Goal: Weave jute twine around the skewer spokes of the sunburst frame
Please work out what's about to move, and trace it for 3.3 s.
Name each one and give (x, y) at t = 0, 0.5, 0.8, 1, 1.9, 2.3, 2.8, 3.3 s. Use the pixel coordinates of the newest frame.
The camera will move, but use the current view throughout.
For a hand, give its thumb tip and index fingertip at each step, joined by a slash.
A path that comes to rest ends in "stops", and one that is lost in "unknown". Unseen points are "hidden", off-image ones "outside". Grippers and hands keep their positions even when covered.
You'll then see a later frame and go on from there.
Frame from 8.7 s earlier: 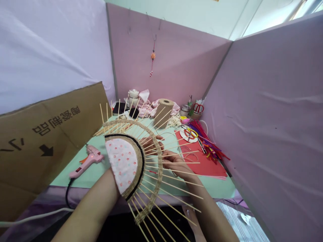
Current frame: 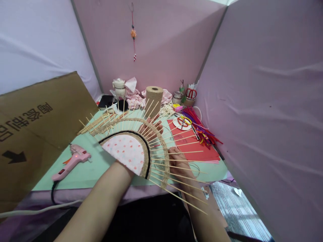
sunburst frame with skewer spokes: hidden hidden (146, 140) (146, 141) (144, 147) stops
jute twine strand: (189, 165) (192, 166) (194, 167) (195, 169) stops

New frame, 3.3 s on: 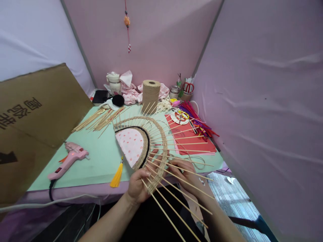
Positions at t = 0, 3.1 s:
jute twine strand: (193, 162) (172, 167)
left hand: (150, 174)/(158, 150) (151, 165)/(153, 144)
right hand: (169, 165)/(166, 169) (153, 212)/(147, 208)

